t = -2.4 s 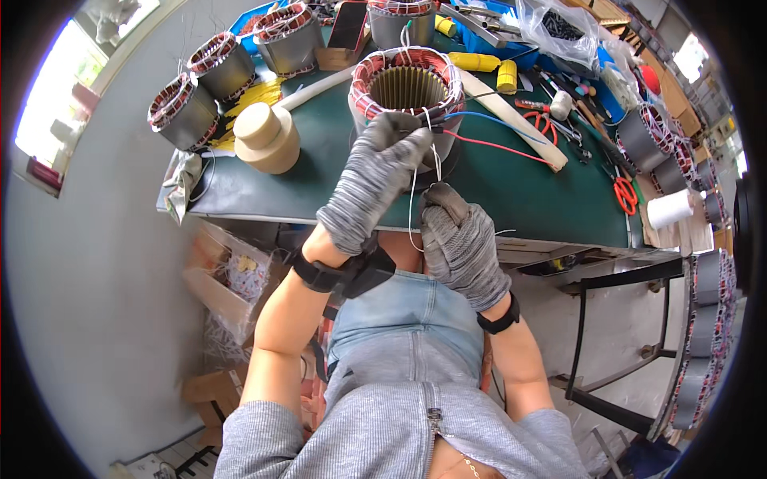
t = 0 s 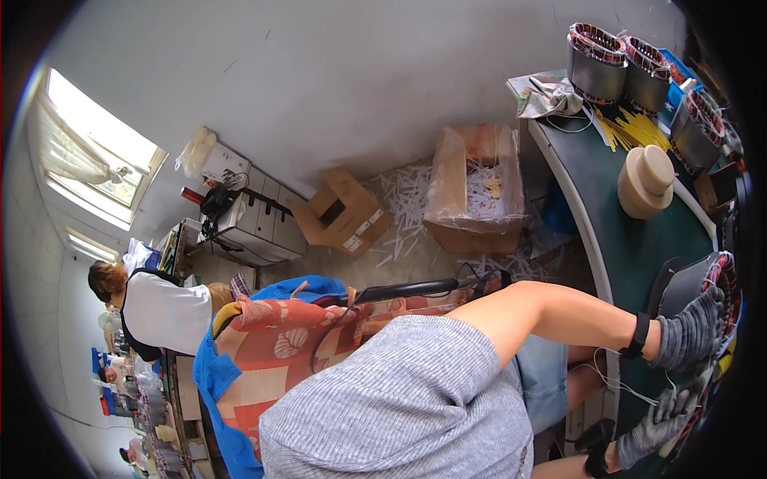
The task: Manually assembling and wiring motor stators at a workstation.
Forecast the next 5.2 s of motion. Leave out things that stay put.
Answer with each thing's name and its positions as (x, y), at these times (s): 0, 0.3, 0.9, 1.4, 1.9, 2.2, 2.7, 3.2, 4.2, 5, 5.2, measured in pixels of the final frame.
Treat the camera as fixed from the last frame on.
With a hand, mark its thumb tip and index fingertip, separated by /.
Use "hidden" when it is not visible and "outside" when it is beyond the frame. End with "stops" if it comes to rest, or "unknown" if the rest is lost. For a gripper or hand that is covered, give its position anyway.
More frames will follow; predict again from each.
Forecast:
motor stator with copper windings and lead wires: (699, 293) (703, 302) (706, 308) (704, 308) (705, 305) (706, 308) (708, 312) (712, 314) (706, 310) stops
white lacing cord: (623, 383) (616, 385) (651, 351) (643, 391) (626, 368) (635, 380) (648, 366) (648, 342) (608, 331) (611, 367) (623, 383)
thin metal lacing needle: hidden hidden (687, 354) (693, 353) (700, 351) (704, 350) (690, 360) (668, 351) hidden hidden (686, 379)
left hand: (698, 359)/(710, 330) (695, 338)/(704, 323) (685, 341)/(700, 320) (687, 341)/(700, 321) (689, 345)/(699, 327) (687, 332)/(701, 314) (686, 335)/(693, 349) (683, 330)/(689, 344) (691, 316)/(691, 327) (679, 356)/(685, 361) (681, 353)/(683, 346)
right hand: (690, 402)/(695, 375) (682, 402)/(686, 383) (666, 377)/(663, 366) unknown

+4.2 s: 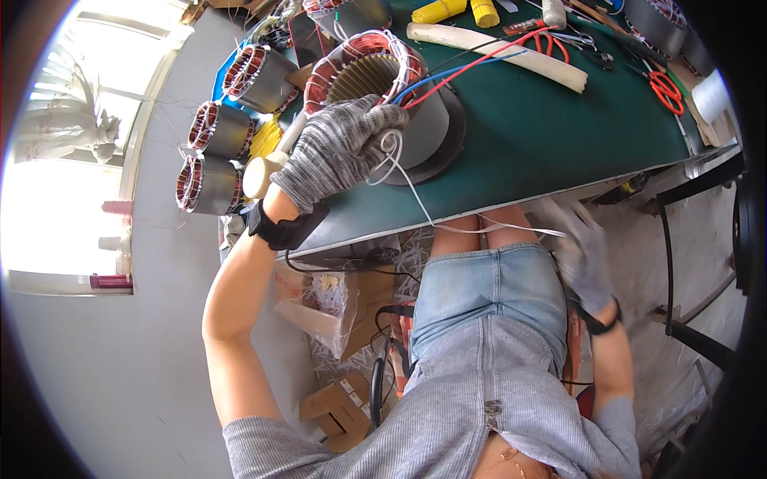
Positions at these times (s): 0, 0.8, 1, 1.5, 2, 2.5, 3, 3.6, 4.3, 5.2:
motor stator with copper windings and lead wires: (381, 98) (400, 94) (391, 102) (385, 85) (387, 80) (376, 92) (389, 89) (393, 85) (377, 105) (385, 89)
white lacing cord: (429, 220) (450, 235) (452, 238) (476, 182) (412, 158) (420, 170) (522, 114) (463, 163) (507, 188) (451, 201)
thin metal lacing needle: hidden hidden (449, 128) (517, 196) hidden hidden hidden hidden hidden (436, 95)
left hand: (387, 127)/(403, 119) (445, 125)/(453, 109) (437, 127)/(431, 122) (400, 123)/(427, 80) (399, 124)/(395, 83) (401, 115)/(331, 46) (403, 123)/(394, 106) (417, 114)/(404, 90) (426, 103)/(410, 88) (445, 111)/(412, 93)
right hand: (557, 244)/(556, 230) (488, 157)/(472, 173) (482, 129)/(466, 150) (525, 155)/(509, 161) (414, 128)/(401, 93) (409, 73)/(397, 56) (653, 165)/(632, 122) (457, 108)/(456, 95) (348, 28)/(345, 39) (466, 109)/(455, 121)

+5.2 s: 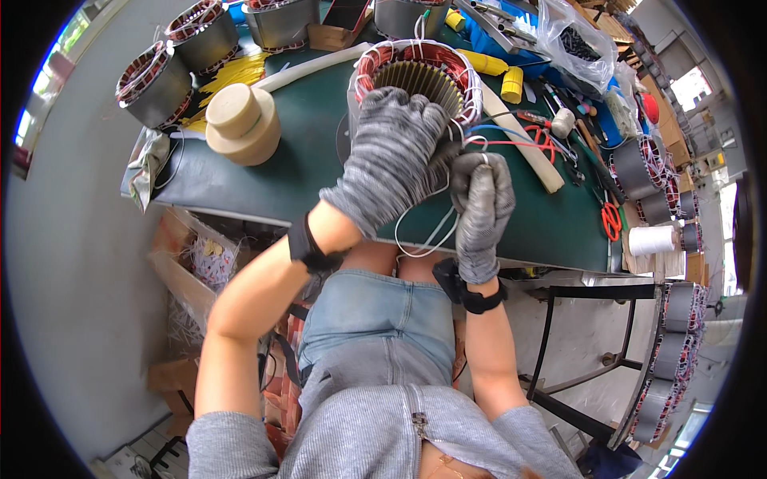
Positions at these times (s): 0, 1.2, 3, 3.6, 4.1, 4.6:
motor stator with copper windings and lead wires: (415, 102) (421, 97) (363, 94) (419, 105) stops
white lacing cord: (425, 234) (419, 224) (451, 281) (467, 252) (502, 217) (408, 203)
thin metal lacing needle: (463, 138) (443, 149) hidden hidden hidden hidden
left hand: (454, 152)/(436, 121) (428, 156)/(443, 117) (283, 140)/(290, 116) (400, 153)/(425, 117) (399, 139)/(411, 107) (411, 147)/(417, 115)
right hand: (483, 165)/(462, 167) (457, 201)/(434, 202) (401, 211)/(394, 189) (451, 197)/(443, 165) (572, 237)/(547, 219) (463, 134)/(456, 117)

